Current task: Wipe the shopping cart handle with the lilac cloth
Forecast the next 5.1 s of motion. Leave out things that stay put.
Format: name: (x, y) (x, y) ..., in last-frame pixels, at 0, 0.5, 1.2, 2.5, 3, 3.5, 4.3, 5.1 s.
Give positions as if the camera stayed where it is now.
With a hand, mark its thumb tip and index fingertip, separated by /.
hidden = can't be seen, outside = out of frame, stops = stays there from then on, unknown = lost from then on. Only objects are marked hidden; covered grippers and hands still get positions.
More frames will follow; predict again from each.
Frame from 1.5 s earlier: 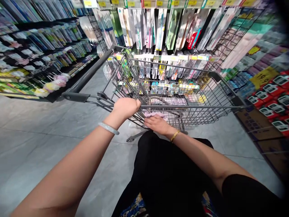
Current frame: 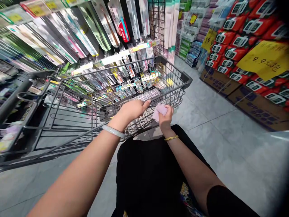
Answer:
lilac cloth: (160, 111) (159, 110) (151, 100) (136, 106) (137, 114) (147, 120) (184, 128) (176, 125)
grey wire shopping cart: (108, 104) (112, 102) (108, 103) (102, 116) (99, 121) (102, 126) (105, 128) (102, 131)
left hand: (152, 101)/(144, 111) (152, 100)/(145, 111) (146, 101)/(144, 111) (137, 109)/(135, 119) (133, 117)/(128, 124) (139, 124)/(138, 127) (142, 127)/(139, 133) (145, 126)/(143, 132)
right hand: (161, 109)/(163, 105) (160, 110)/(160, 105) (156, 99)/(151, 95) (140, 105)/(144, 106) (139, 114)/(144, 113) (150, 124)/(153, 121) (153, 125)/(156, 124) (177, 110)/(176, 113)

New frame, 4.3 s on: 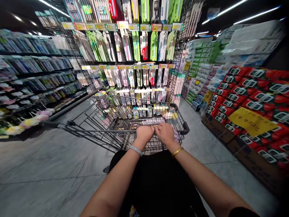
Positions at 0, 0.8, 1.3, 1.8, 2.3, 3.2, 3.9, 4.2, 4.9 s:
lilac cloth: (174, 134) (171, 133) (172, 134) (169, 134) (173, 136) (170, 135) (159, 134) (170, 131) (156, 131)
right hand: (158, 127)/(160, 130) (172, 124)/(172, 127) (173, 126)/(173, 128) (169, 124)/(170, 128) (172, 125)/(172, 126) (170, 126)/(170, 126) (160, 128)/(161, 126) (167, 125)/(168, 126) (157, 131)/(157, 127)

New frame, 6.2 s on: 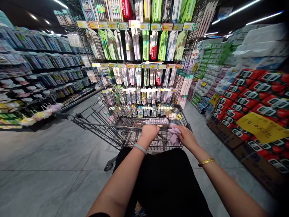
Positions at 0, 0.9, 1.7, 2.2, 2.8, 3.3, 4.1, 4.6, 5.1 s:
lilac cloth: (175, 133) (161, 131) (164, 132) (162, 132) (157, 135) (156, 136) (168, 139) (169, 144) (168, 140)
grey wire shopping cart: (137, 121) (133, 121) (130, 118) (129, 117) (131, 118) (130, 118) (131, 125) (131, 124) (131, 123)
left hand: (157, 127)/(153, 131) (154, 128)/(152, 130) (143, 126)/(141, 128) (154, 125)/(150, 129) (149, 132)/(148, 137) (149, 129)/(147, 135) (165, 139)/(164, 140) (162, 141)/(161, 144) (159, 139)/(158, 146)
right hand: (177, 133)/(173, 126) (164, 134)/(159, 128) (167, 132)/(161, 126) (165, 133)/(160, 126) (159, 137)/(155, 133) (161, 138)/(154, 133) (175, 140)/(167, 136) (174, 141)/(165, 140) (168, 140)/(165, 139)

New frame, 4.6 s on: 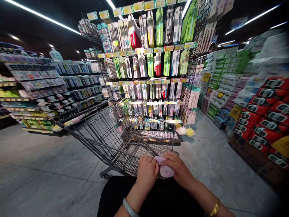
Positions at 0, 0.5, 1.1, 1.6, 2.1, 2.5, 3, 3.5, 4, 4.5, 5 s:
lilac cloth: (165, 168) (164, 162) (166, 141) (161, 144) (159, 143) (159, 144) (159, 146) (158, 152) (157, 159) (156, 159) (152, 164)
grey wire shopping cart: (127, 140) (127, 139) (128, 137) (128, 139) (127, 139) (126, 140) (126, 141) (125, 144) (122, 145) stops
left hand: (157, 163)/(156, 166) (153, 160)/(153, 168) (172, 166)/(160, 170) (166, 165)/(155, 172) (162, 164)/(153, 172) (162, 163)/(153, 169) (162, 165)/(152, 171) (162, 167)/(152, 173) (160, 168)/(150, 174) (158, 171)/(148, 176) (150, 180)/(140, 185)
right hand: (171, 164)/(160, 162) (164, 163)/(161, 161) (166, 144)/(164, 144) (160, 146)/(161, 148) (157, 143)/(160, 147) (157, 146)/(160, 149) (157, 147)/(158, 148) (158, 152)/(157, 151) (157, 159)/(155, 158) (157, 160)/(153, 157) (155, 164)/(150, 160)

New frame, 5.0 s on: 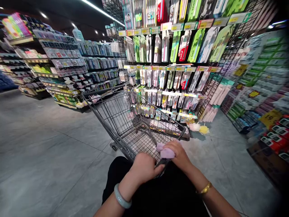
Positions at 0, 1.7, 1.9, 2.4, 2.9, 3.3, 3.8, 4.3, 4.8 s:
lilac cloth: (166, 151) (177, 153) (176, 158) (174, 160) (174, 160) (175, 157) (175, 153) (174, 153) (172, 156)
left hand: (164, 165)/(153, 167) (171, 158)/(168, 157) (171, 158)/(168, 157) (170, 159)/(168, 157) (170, 160)/(168, 157) (169, 159)/(167, 157) (168, 160)/(166, 157) stops
right hand: (168, 153)/(164, 148) (176, 158)/(176, 150) (175, 161)/(175, 156) (174, 163)/(174, 158) (174, 163)/(173, 159) (175, 161)/(175, 155) (175, 157)/(176, 151) (175, 156)/(174, 151) (172, 160)/(171, 156)

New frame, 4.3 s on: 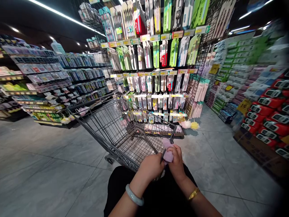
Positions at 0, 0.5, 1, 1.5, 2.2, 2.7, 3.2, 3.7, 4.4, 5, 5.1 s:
lilac cloth: (168, 153) (166, 157) (166, 158) (168, 160) (167, 167) (167, 163) (169, 158) (170, 153) (177, 141) (178, 135) (177, 142)
grey wire shopping cart: (127, 134) (127, 134) (128, 133) (129, 133) (129, 132) (129, 133) (128, 133) (130, 134) (132, 131) stops
left hand: (163, 162)/(161, 160) (162, 162)/(161, 159) (163, 161)/(161, 159) (162, 161)/(161, 159) (164, 157)/(161, 159) (164, 155)/(161, 160) (165, 158)/(161, 160) (169, 149)/(166, 141) (176, 131)/(172, 134) stops
right hand: (169, 156)/(168, 151) (167, 160)/(166, 156) (167, 162)/(166, 158) (170, 163)/(167, 157) (168, 167)/(167, 160) (168, 164)/(167, 160) (171, 158)/(170, 153) (171, 154)/(169, 149) (177, 143)/(178, 135) (177, 136)/(180, 133) (176, 139)/(178, 137)

